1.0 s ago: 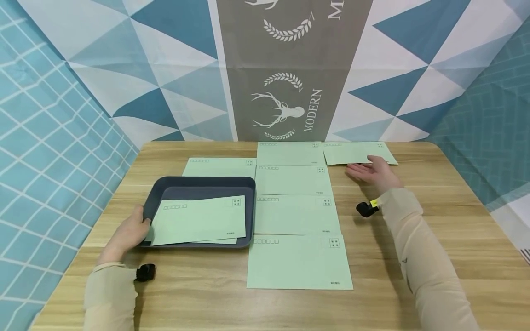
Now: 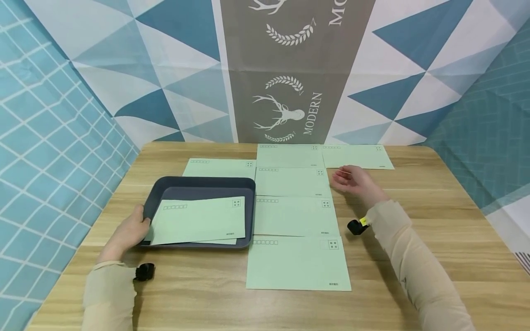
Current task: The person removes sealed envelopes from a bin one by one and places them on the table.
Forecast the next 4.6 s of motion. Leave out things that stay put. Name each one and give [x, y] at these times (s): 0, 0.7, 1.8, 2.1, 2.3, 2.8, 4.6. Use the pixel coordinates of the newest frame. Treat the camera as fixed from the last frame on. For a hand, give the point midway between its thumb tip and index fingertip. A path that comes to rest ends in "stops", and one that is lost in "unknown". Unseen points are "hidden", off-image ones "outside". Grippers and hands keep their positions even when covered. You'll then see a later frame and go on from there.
light green envelope: [200, 220] [200, 220] [200, 220] [200, 219] [200, 220] [201, 218] [199, 201]
right hand: [337, 167] [267, 186] [226, 214] [229, 215] [229, 215] [228, 211] [238, 193]

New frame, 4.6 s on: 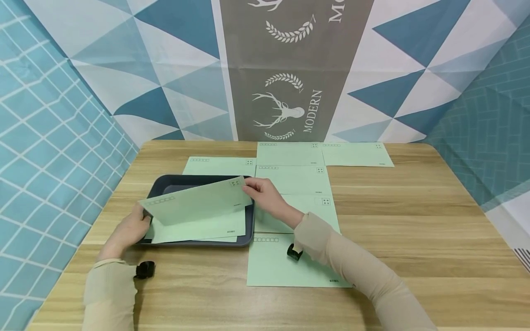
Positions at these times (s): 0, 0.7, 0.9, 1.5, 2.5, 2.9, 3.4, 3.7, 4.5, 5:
light green envelope: [200, 200] [226, 185] [239, 178] [276, 168] [334, 160] [339, 168] [356, 172] [366, 176] [368, 180] [368, 180]
right hand: [238, 191] [265, 169] [277, 166] [313, 160] [375, 161] [378, 163] [393, 169] [402, 175] stops

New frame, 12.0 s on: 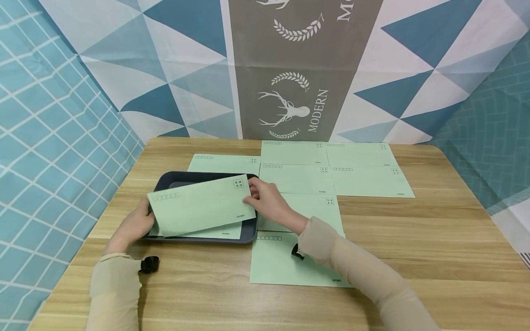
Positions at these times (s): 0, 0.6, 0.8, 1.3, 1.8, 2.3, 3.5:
light green envelope: [203, 205] [213, 196] [219, 196] [233, 188] [243, 182] [257, 180] [356, 184]
right hand: [238, 196] [258, 192] [263, 190] [281, 188] [290, 185] [301, 179] [396, 179]

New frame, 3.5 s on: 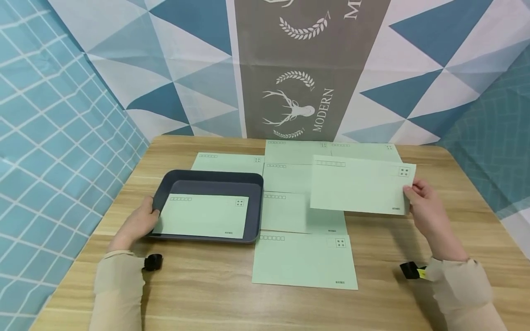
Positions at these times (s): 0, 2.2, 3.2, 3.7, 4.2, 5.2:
light green envelope: [362, 185] [389, 217] stops
right hand: [403, 180] [423, 214] unknown

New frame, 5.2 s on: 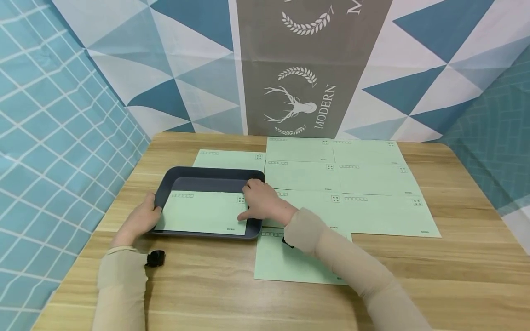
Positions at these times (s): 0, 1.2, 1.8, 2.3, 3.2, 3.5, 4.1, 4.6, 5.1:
light green envelope: [205, 212] [205, 210] [203, 201] [220, 195] [278, 207] [305, 216] [355, 228] [383, 243] [404, 250]
right hand: [236, 205] [237, 204] [237, 199] [260, 184] [319, 190] [347, 196] [395, 214] [426, 227] [443, 236]

